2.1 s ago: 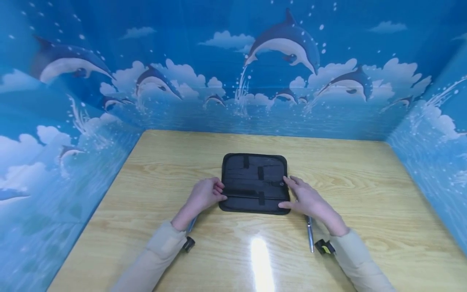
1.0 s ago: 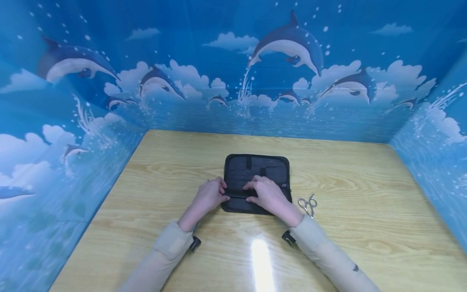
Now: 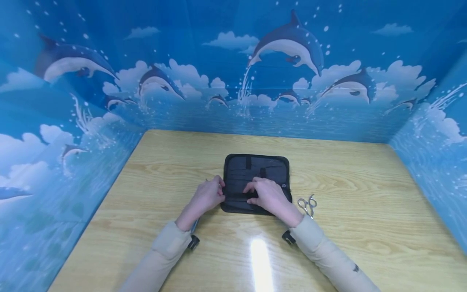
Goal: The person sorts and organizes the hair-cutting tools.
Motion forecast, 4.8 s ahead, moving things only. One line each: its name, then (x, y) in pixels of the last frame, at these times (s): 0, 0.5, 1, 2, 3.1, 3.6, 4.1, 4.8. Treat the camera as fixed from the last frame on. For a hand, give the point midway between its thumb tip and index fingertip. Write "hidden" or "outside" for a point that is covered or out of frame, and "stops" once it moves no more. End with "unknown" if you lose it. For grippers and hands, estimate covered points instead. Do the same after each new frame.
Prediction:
silver hair-cutting scissors: (310, 213) (310, 213) (310, 213) (311, 225) (314, 222) (307, 216) (284, 222) (260, 202)
left hand: (224, 192) (226, 193) (226, 193) (226, 192) (226, 192) (228, 183) (251, 187) (250, 191)
right hand: (245, 197) (245, 198) (257, 189) (305, 203) (305, 201) (294, 192) (264, 192) (251, 196)

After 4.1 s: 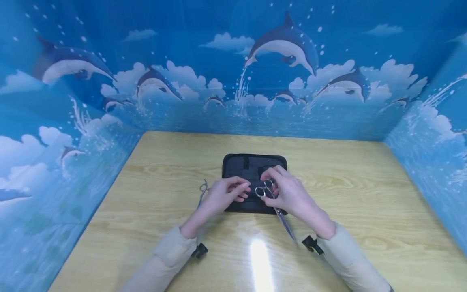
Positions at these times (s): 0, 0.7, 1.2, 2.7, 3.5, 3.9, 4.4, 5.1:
silver hair-cutting scissors: (278, 212) (256, 196) (252, 195) (224, 164) (219, 162) (221, 162) (223, 163) (227, 162)
left hand: (249, 186) (248, 190) (245, 191) (205, 160) (200, 156) (204, 156) (203, 155) (210, 160)
right hand: (262, 191) (249, 194) (244, 196) (290, 165) (286, 167) stops

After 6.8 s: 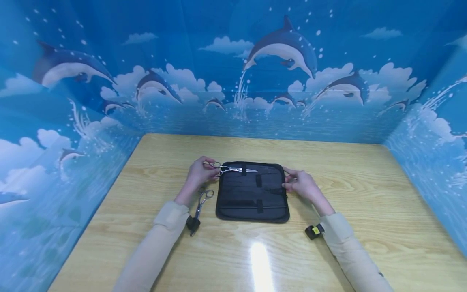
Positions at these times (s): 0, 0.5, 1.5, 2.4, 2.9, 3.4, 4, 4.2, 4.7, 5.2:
silver hair-cutting scissors: (233, 169) (236, 170) (238, 170) (240, 171) (243, 170) (242, 172) (241, 172) (241, 173) (242, 174) (244, 175)

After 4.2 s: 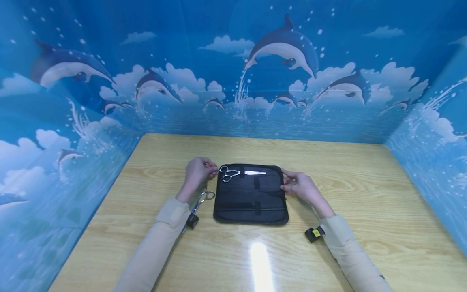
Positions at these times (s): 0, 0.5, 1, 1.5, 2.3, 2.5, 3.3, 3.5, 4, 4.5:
left hand: (216, 169) (218, 169) (221, 170) (229, 177) stops

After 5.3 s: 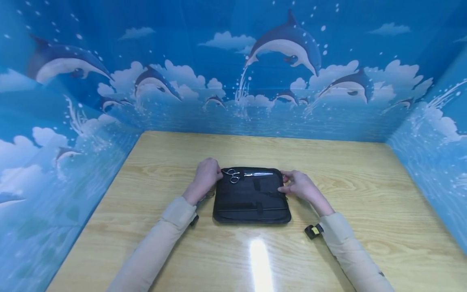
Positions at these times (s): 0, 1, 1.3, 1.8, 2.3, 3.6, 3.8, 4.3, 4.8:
silver thinning scissors: (207, 197) (207, 197) (207, 197) (207, 197) (207, 197) (191, 205) (191, 206) (190, 206) (203, 185)
left hand: (219, 176) (220, 172) (221, 173) (215, 170) (194, 196) (191, 204) (193, 203) (193, 201) (205, 182)
right hand: (280, 180) (280, 180) (280, 180) (280, 180) (280, 181) (280, 180) (280, 181) (280, 180) (283, 167)

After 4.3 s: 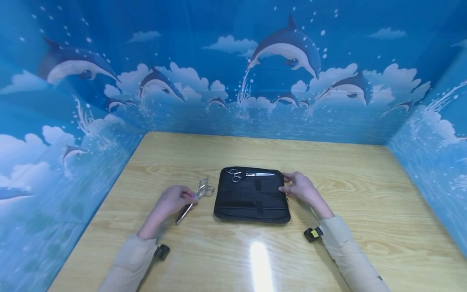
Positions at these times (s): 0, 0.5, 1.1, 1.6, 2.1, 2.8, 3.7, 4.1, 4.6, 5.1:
silver thinning scissors: (194, 200) (207, 180) (244, 185) (246, 192) (249, 192) (254, 184) (287, 181) (292, 185) (291, 186) (287, 187)
left hand: (195, 200) (207, 182) (244, 189) (247, 195) (249, 194) (252, 181) (223, 182) (222, 190) stops
right hand: (281, 180) (284, 167) (264, 172) (261, 187) (262, 191) (269, 183) (301, 180) (307, 183) (306, 185) (303, 185)

